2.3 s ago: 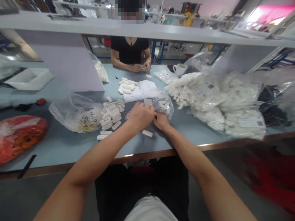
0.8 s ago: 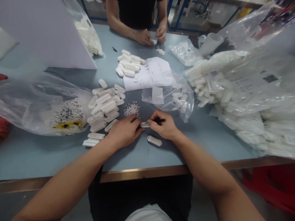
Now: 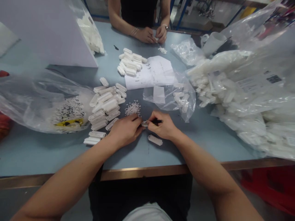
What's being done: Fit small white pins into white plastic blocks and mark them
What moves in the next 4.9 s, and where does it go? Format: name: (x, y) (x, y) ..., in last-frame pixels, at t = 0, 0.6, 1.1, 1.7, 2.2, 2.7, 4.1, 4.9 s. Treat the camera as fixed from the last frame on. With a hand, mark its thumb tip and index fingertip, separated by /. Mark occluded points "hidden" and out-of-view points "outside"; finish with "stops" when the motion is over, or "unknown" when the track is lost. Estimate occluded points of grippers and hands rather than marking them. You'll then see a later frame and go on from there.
thin black pen-like tool: (157, 122) (160, 120) (155, 123) (157, 115) (155, 108) stops
left hand: (143, 126)/(140, 125) (143, 126)/(140, 123) (143, 126)/(140, 125) (139, 118)/(137, 117) (132, 114)/(137, 107) (133, 112)/(136, 109) (140, 116)/(139, 115) (143, 125)/(140, 120)
right hand: (147, 122)/(152, 124) (149, 121)/(153, 123) (146, 122)/(150, 124) (155, 114)/(150, 112) (157, 113)/(150, 111) (156, 115)/(146, 110) (149, 119)/(147, 120) (150, 122)/(149, 123)

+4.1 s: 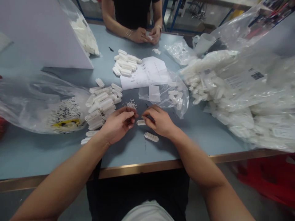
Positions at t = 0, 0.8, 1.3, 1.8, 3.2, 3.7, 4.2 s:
left hand: (135, 114)/(134, 113) (139, 124)/(136, 118) (139, 126)/(136, 121) (139, 126)/(136, 121) (134, 118)/(136, 114) (140, 115)/(138, 117) (139, 120)/(139, 115)

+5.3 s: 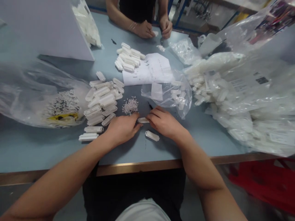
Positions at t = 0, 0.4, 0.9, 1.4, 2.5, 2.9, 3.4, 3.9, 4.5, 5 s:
left hand: (140, 124)/(137, 118) (140, 124)/(138, 119) (139, 116)/(138, 112) (135, 117)/(136, 111) (138, 113)/(137, 110) (137, 114)/(137, 112) (142, 123)/(138, 119) (138, 110)/(137, 111) (121, 98)/(139, 105) (128, 101)/(140, 109)
right hand: (150, 119)/(148, 121) (152, 120)/(148, 120) (151, 118)/(146, 116) (151, 118)/(144, 114) (154, 117)/(151, 118) (151, 119)/(149, 121) (153, 119)/(150, 119) (151, 121)/(146, 119) (139, 122)/(135, 121) (141, 120)/(139, 121)

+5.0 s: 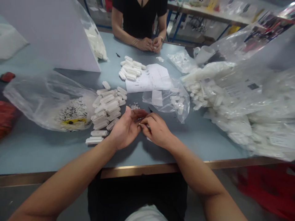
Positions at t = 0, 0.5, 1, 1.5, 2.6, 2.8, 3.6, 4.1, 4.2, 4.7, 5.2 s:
left hand: (131, 107)/(142, 113) (146, 119)/(146, 125) (147, 123)/(145, 125) (147, 124)/(145, 124) (141, 119)/(140, 118) (142, 121)/(142, 121) (142, 124)/(144, 125) (142, 124)/(143, 124) (142, 124)/(143, 124) (144, 119)/(143, 119) (148, 123)/(144, 126)
right hand: (143, 124)/(142, 125) (148, 122)/(145, 122) (148, 125)/(145, 123) (149, 124)/(147, 125) (156, 121)/(153, 124) (154, 123)/(152, 125) (152, 125)/(150, 125) (155, 125)/(150, 125) (155, 127)/(150, 127) (154, 122)/(148, 120) (150, 124)/(145, 123)

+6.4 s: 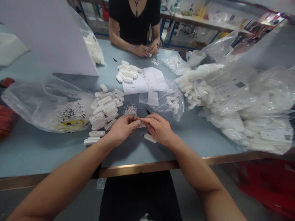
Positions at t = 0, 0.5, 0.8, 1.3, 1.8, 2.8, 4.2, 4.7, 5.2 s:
left hand: (142, 121)/(139, 124) (143, 121)/(138, 125) (142, 121)/(139, 125) (139, 121)/(138, 121) (138, 121)/(137, 120) (138, 122)/(137, 120) (139, 128)/(139, 124) (140, 128)/(138, 124) (133, 119)/(132, 115)
right hand: (147, 122)/(139, 120) (146, 122)/(142, 122) (148, 122)/(143, 122) (155, 118)/(151, 119) (174, 114)/(170, 115) (157, 115)/(155, 116) (153, 124)/(147, 126) (152, 126)/(147, 126) (154, 120)/(149, 117)

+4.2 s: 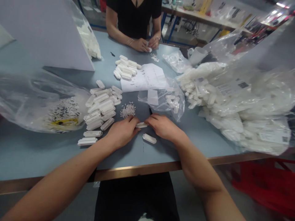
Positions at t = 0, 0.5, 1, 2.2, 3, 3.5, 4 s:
left hand: (138, 128)/(137, 123) (138, 128)/(137, 124) (131, 119)/(130, 114) (124, 110)/(127, 108) (125, 102)/(124, 103) (138, 113)/(134, 117) (137, 115)/(136, 121)
right hand: (153, 124)/(146, 126) (152, 127)/(146, 126) (153, 120)/(148, 116) (151, 120)/(147, 117) (149, 116)/(143, 113) (134, 117)/(134, 114) (139, 118)/(135, 119)

